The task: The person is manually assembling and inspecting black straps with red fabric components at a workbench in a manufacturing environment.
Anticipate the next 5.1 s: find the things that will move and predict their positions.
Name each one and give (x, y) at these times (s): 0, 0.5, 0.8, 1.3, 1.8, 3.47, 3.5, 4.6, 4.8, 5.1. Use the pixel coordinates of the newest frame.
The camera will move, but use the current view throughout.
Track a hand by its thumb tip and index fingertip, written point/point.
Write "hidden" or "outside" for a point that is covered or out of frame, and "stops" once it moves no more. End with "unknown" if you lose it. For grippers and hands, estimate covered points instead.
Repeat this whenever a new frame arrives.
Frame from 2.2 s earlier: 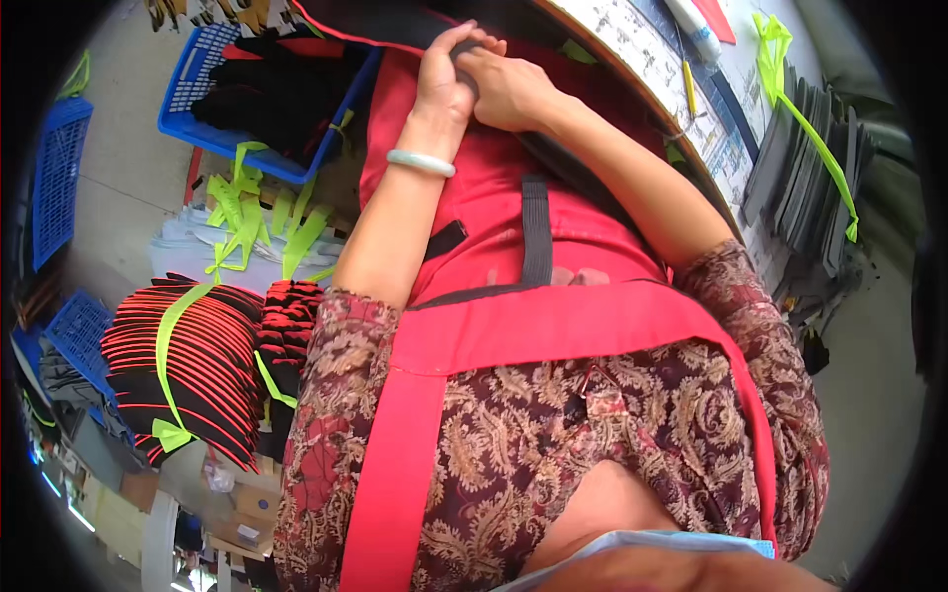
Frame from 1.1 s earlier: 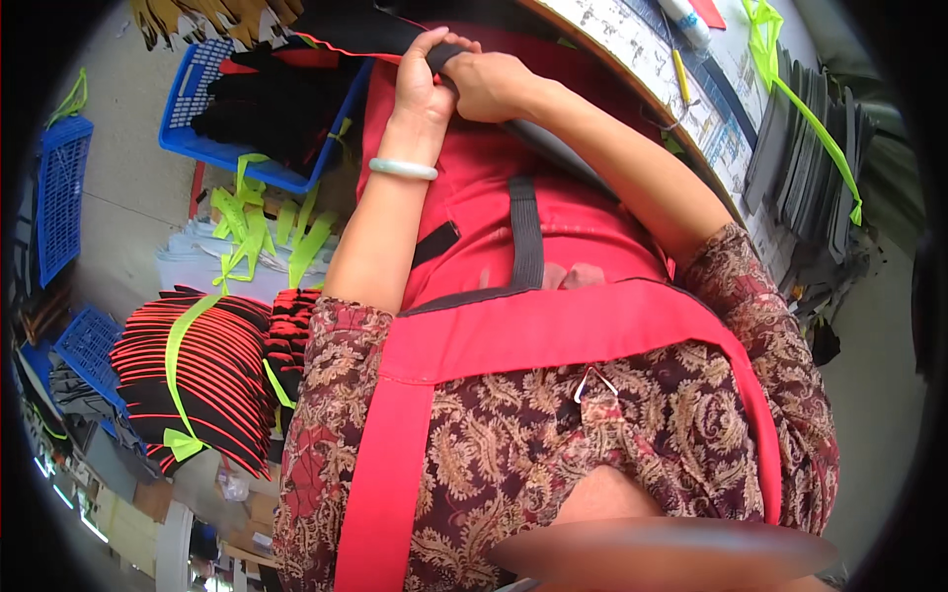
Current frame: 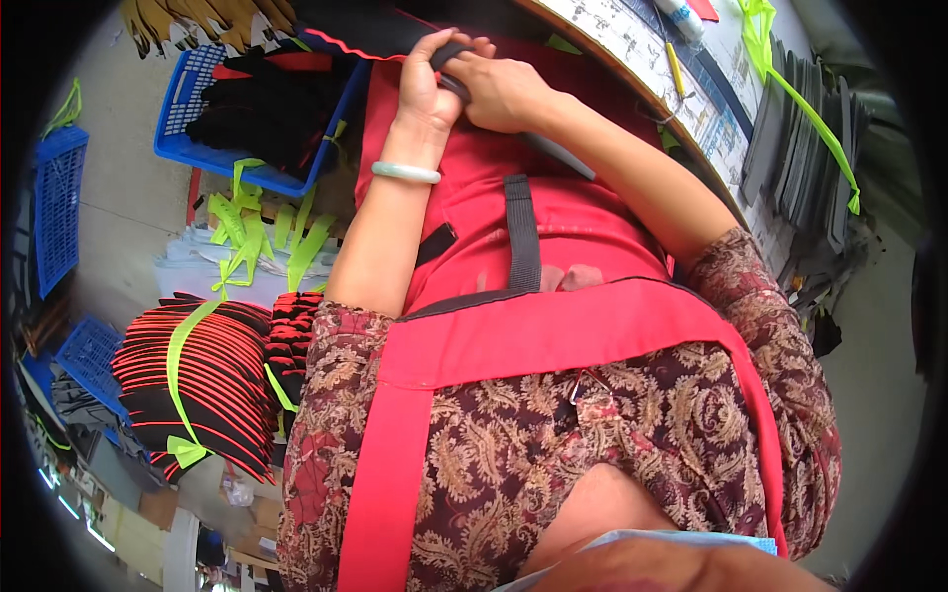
black mesh strap with red backing: (388, 33) (392, 31) (395, 34) (401, 30) (399, 31) (402, 37) (399, 33) (400, 26) (432, 40) outside
gray foam strip: (542, 145) (484, 107) (483, 106) (538, 138) (535, 146) (466, 102) (457, 92) (469, 108) (533, 179) hidden
left hand: (447, 33)/(460, 36) (455, 33)/(457, 35) (432, 24)/(453, 32) (465, 30)/(474, 34) (453, 30)/(462, 37) (436, 26)/(452, 29) (435, 28)/(456, 31) (460, 52)/(483, 51) (520, 127)/(547, 125) (515, 105)/(541, 87)
right hand: (473, 97)/(445, 73) (487, 106)/(456, 75) (493, 112)/(467, 86) (478, 96)/(450, 63) (472, 101)/(454, 78) (484, 95)/(452, 73) (478, 85)/(447, 66) (503, 119)/(480, 104) (534, 37)/(525, 17) (488, 1)/(456, 0)

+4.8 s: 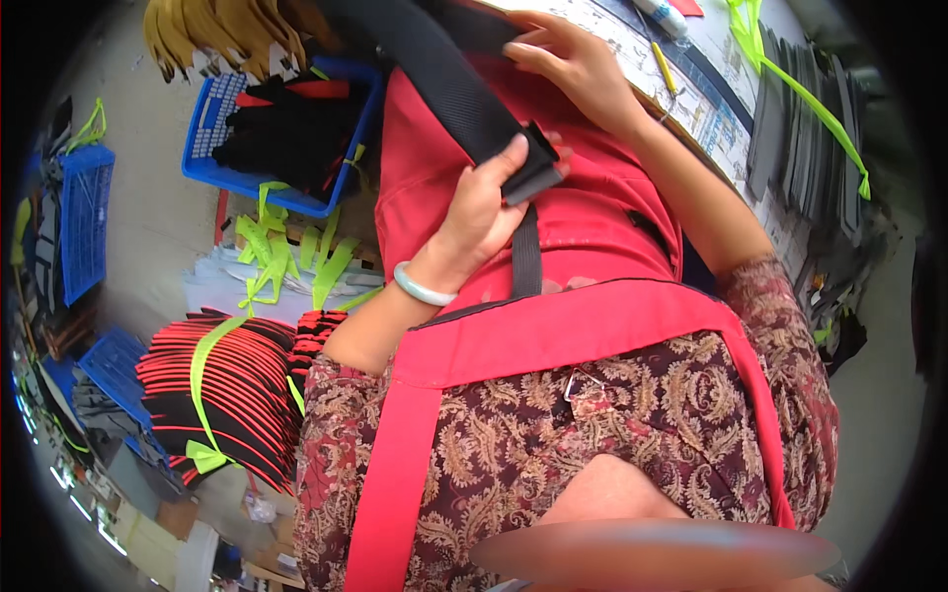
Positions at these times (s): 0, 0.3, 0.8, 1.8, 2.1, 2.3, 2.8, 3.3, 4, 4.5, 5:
black mesh strap with red backing: (427, 62) (406, 15) (515, 24) (330, 50) (348, 43) (306, 68) (327, 52) (359, 105) (297, 97) (420, 232) (421, 239)
left hand: (513, 135)/(540, 132) (500, 111)/(524, 94) (548, 169)/(553, 199) (406, 48)/(422, 47) (435, 77)/(438, 63) (422, 82)/(415, 67) (479, 120)/(471, 96) (335, 73)/(329, 69) (324, 41)/(314, 30) (484, 138)/(483, 139) (482, 145)/(477, 143)
right hand: (516, 50)/(508, 33) (461, 21)/(439, 24) outside (459, 85)/(444, 70) (460, 145)/(475, 159) (493, 71)/(494, 98) (453, 93)/(469, 89) (465, 147)/(487, 138) (449, 60)/(440, 37) (458, 96)/(460, 91) (439, 97)/(450, 93)

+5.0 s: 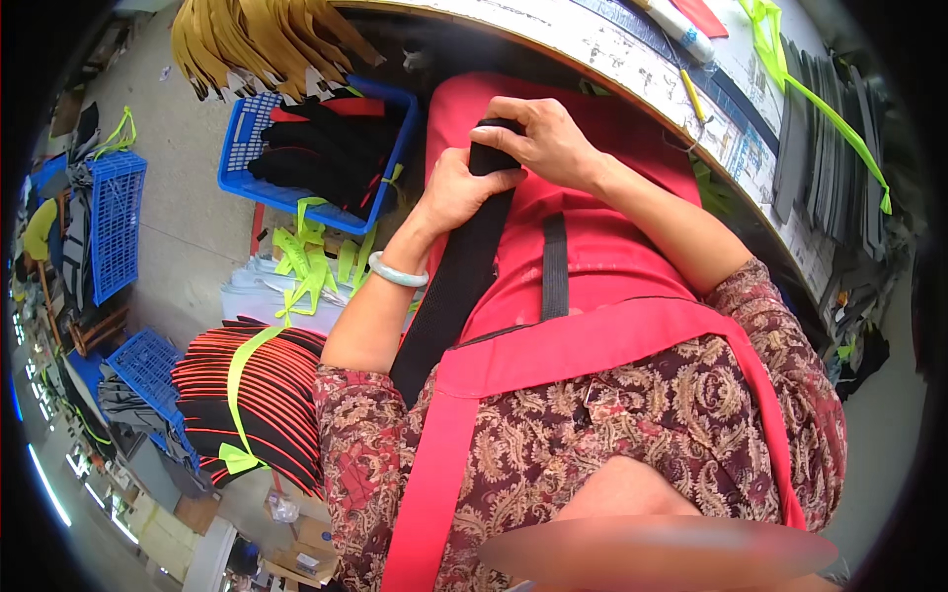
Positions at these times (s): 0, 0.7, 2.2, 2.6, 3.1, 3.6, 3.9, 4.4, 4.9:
black mesh strap with red backing: (462, 266) (461, 266) (468, 242) (466, 251) (466, 251) (483, 248) (475, 250) (490, 248) (464, 249)
yellow-handled awl: (692, 95) (692, 95) (561, 164) (561, 178) (561, 147) (559, 152) (555, 146) (549, 166) (557, 157)
left hand: (519, 177)/(514, 174) (522, 176)/(513, 182) (540, 193)/(542, 176) (545, 199)/(546, 185) (522, 184)/(524, 173) (528, 169)/(530, 160) (510, 166)/(517, 155) (519, 164)/(526, 152) (514, 171)/(524, 160)
right hand: (479, 131)/(488, 126) (474, 124)/(489, 124) (567, 173)/(572, 168) (563, 182)/(573, 176) (557, 149)/(562, 159) (548, 155)/(545, 186) (555, 150)/(555, 166) (539, 167)/(538, 193) (558, 159)/(565, 170)

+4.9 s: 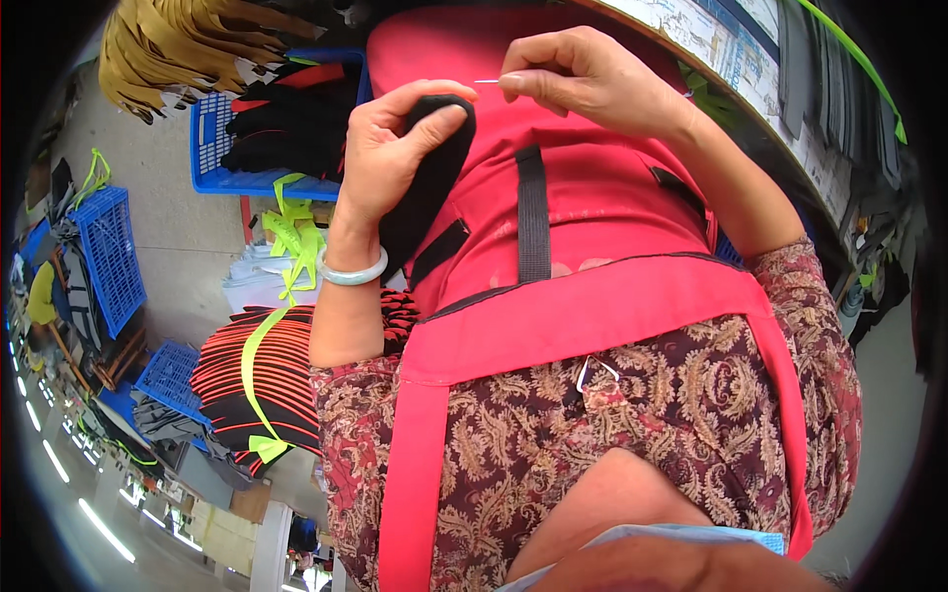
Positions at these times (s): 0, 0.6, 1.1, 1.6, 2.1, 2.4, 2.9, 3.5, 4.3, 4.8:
black mesh strap with red backing: (415, 207) (433, 208) (431, 186) (429, 102) (270, 88) (271, 86) (282, 107) (275, 114) (310, 101) (337, 118)
yellow-handled awl: (495, 81) (490, 96) (556, 34) outside outside stops
left hand: (454, 108)/(466, 93) (488, 121)/(491, 106) (486, 107)/(472, 45) (411, 155)/(412, 147) (392, 114)/(402, 115) (441, 143)/(437, 129) (340, 77)/(361, 61) (339, 71)/(363, 51) (312, 80)/(339, 62) (232, 148)/(245, 133)
right hand: (504, 83)/(518, 95) (498, 94)/(515, 123) outside outside (395, 121)/(412, 121) (404, 116)/(420, 119) (433, 40)/(431, 45) (434, 57)/(422, 48) (457, 65)/(437, 64) (459, 88)/(445, 78)

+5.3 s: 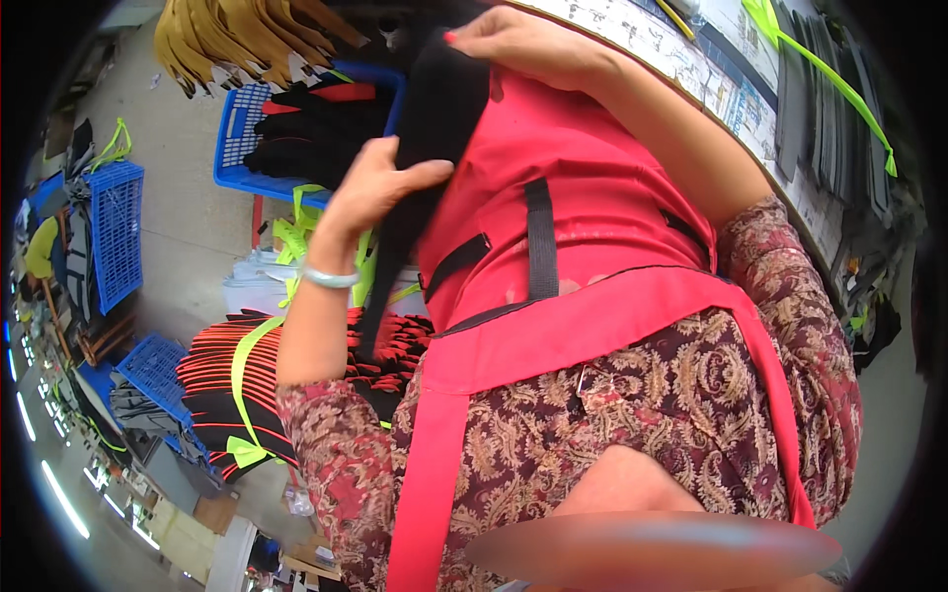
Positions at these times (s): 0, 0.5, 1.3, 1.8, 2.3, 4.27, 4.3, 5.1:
black mesh strap with red backing: (421, 163) (317, 73) (448, 98) (489, 100) (503, 116) (395, 115) (396, 113) (292, 161)
left hand: (443, 173)/(444, 145) outside (419, 46)/(410, 39) (431, 50)/(419, 42) (409, 59)/(414, 52) (329, 70)/(337, 69) (329, 72)/(337, 71) (340, 188)/(346, 190)
right hand: (452, 56)/(460, 73) (325, 72)/(333, 63) (441, 61)/(444, 60) (462, 51)/(473, 54) (442, 58)/(454, 52) (507, 160)/(520, 163) (506, 160)/(519, 162) (439, 135)/(433, 131)

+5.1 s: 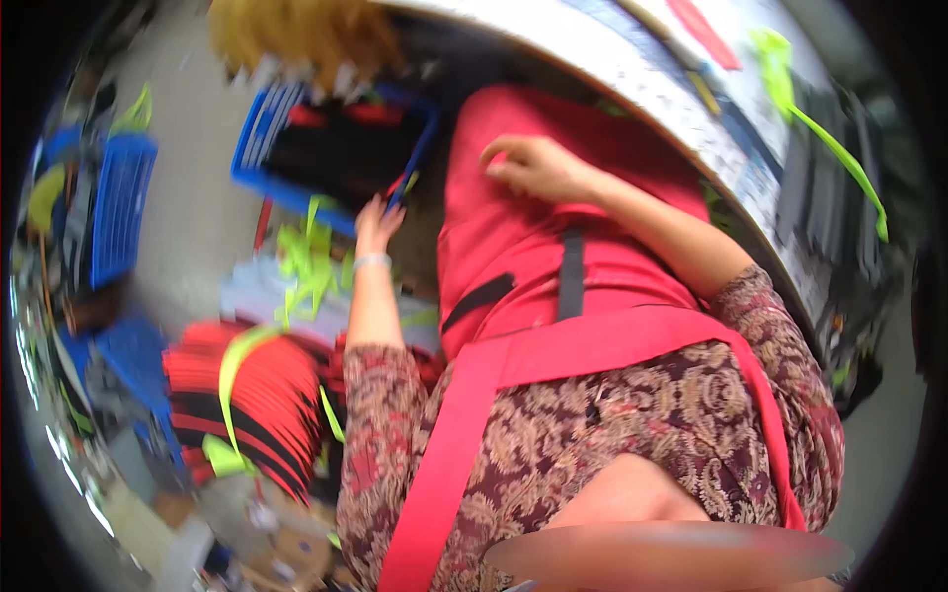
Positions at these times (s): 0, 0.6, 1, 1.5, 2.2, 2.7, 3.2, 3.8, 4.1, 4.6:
red fabric strap sleeve: (701, 30) outside (705, 90) (654, 78) (596, 69) (648, 53) (555, 53) (574, 67) (562, 65) (645, 134)
gray foam strip: hidden hidden (824, 217) (821, 195) (683, 112) (695, 183) (653, 141) (645, 139) (641, 152) (642, 198)
left hand: (377, 193)/(381, 197) (469, 116)/(472, 107) (534, 7)/(559, 22) unknown
right hand: (492, 170)/(486, 165) (721, 30)/(728, 35) (688, 187)/(677, 170) (779, 229)/(809, 227) (681, 219)/(703, 163) (615, 88)/(614, 67) (546, 23)/(555, 21) (527, 21)/(556, 15) (529, 38)/(555, 35) (512, 138)/(544, 124)

